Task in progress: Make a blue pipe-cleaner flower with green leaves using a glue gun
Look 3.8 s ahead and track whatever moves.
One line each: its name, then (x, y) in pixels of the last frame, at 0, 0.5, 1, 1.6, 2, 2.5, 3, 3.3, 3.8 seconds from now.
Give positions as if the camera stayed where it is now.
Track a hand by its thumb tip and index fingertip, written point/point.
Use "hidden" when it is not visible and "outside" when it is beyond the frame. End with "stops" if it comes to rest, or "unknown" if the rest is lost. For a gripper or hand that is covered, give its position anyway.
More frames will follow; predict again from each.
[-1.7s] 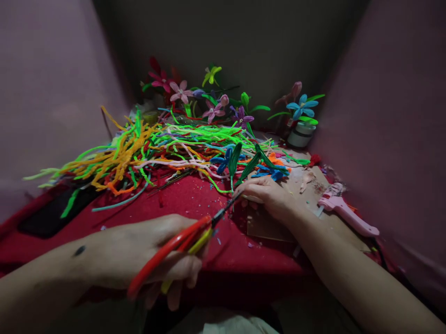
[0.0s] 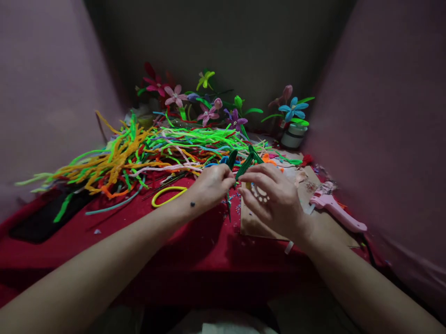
blue pipe-cleaner flower with green leaves: (233, 169) (234, 164) (227, 165) (228, 159) (228, 161) (233, 161) (236, 170) (236, 165) (247, 160)
small white tape roll: (259, 192) (268, 193) (274, 193) (274, 193) (274, 193) (274, 193) (274, 193) (274, 193) hidden
left hand: (237, 185)/(235, 188) (238, 173)/(224, 181) (232, 172)/(222, 180) (231, 172)/(229, 173) (233, 169)/(224, 170) (237, 174)/(232, 165) (236, 181)/(243, 177) (233, 177)/(238, 170) (229, 168)/(225, 157)
right hand: (242, 192)/(238, 185) (250, 189)/(249, 199) (229, 195)/(227, 202) (224, 191)/(230, 197) (225, 192)/(221, 195) (228, 189)/(230, 199) (229, 188)/(233, 199) (230, 186)/(234, 198) (240, 175)/(242, 184)

